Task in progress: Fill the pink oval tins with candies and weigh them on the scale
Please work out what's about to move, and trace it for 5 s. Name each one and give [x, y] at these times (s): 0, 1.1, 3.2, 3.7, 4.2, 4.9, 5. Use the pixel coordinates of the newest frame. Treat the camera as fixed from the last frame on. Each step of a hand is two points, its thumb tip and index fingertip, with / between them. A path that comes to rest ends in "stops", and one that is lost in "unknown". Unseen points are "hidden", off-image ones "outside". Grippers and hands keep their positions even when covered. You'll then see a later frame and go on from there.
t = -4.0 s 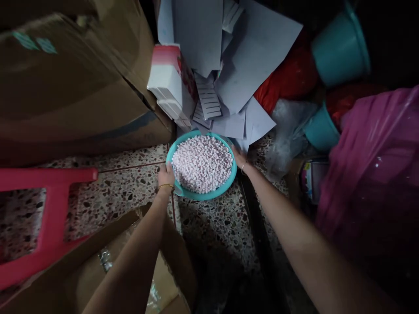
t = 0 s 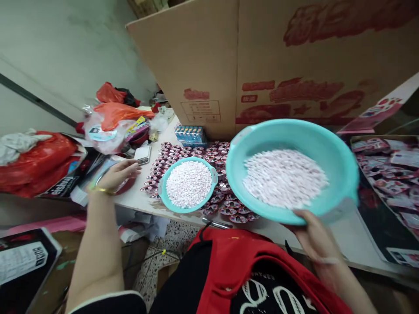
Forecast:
teal basin with a few candies: [292, 172] [189, 149] [187, 154] [186, 151] [196, 145] [203, 140] [202, 140]
left hand: [141, 165]/[141, 164] [157, 155]/[169, 154] [167, 166]/[166, 162] [167, 166]/[167, 164] [165, 161]/[169, 162] [182, 186]/[184, 179] [182, 188]/[184, 181]
right hand: [296, 215]/[298, 203] [202, 167]/[207, 166] unknown

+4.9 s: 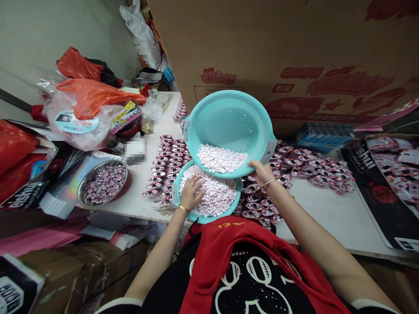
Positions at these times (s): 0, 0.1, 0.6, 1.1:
teal basin with a few candies: [228, 134] [228, 134] [215, 143] [202, 147]
left hand: [205, 190]/[205, 181] [205, 192]/[206, 184] [195, 174]/[196, 171] [207, 170]/[205, 160]
right hand: [249, 162]/[252, 159] [248, 163]/[251, 159] [242, 166]/[244, 164] [235, 170]/[238, 165]

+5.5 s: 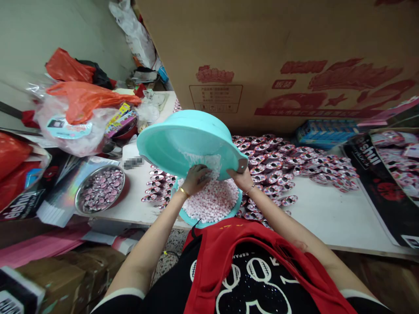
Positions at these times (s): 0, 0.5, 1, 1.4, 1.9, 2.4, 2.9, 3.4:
teal basin with a few candies: [191, 146] [194, 144] [192, 143] [195, 141] [194, 141] [191, 141] [195, 139] [203, 134]
left hand: [210, 179]/[212, 171] [205, 191]/[210, 184] [204, 184]/[206, 173] [206, 179]/[208, 167] [210, 184]/[214, 176] [203, 165]/[210, 157] [201, 185]/[206, 182] [205, 192]/[209, 186]
right hand: [227, 170]/[229, 159] [228, 167]/[229, 161] [227, 167]/[229, 159] [228, 165]/[232, 164] [229, 165]/[232, 163] [227, 165]/[232, 164] [230, 164]/[232, 161] [232, 163]/[234, 160]

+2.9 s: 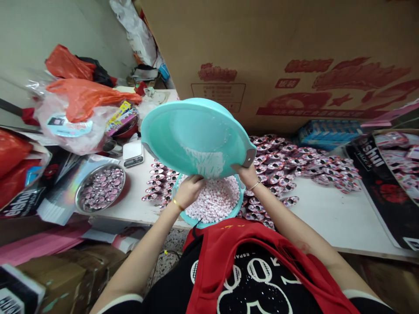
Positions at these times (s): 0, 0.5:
teal basin with a few candies: [197, 139] [205, 134]

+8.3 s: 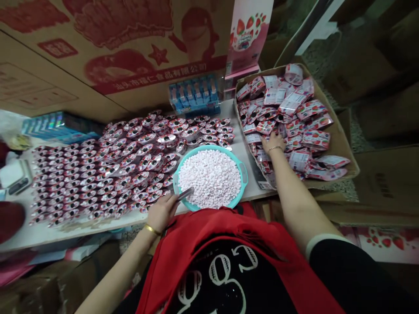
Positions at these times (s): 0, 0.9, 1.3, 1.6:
small metal scoop: [184, 194] [197, 189] [198, 192] [201, 194]
left hand: [179, 202]/[181, 196] [199, 192]/[200, 187] [197, 194]/[199, 188] [196, 194]/[198, 187]
right hand: [262, 137]/[274, 133] [239, 183]/[244, 171] [246, 178]/[246, 169] [244, 182]/[246, 170]

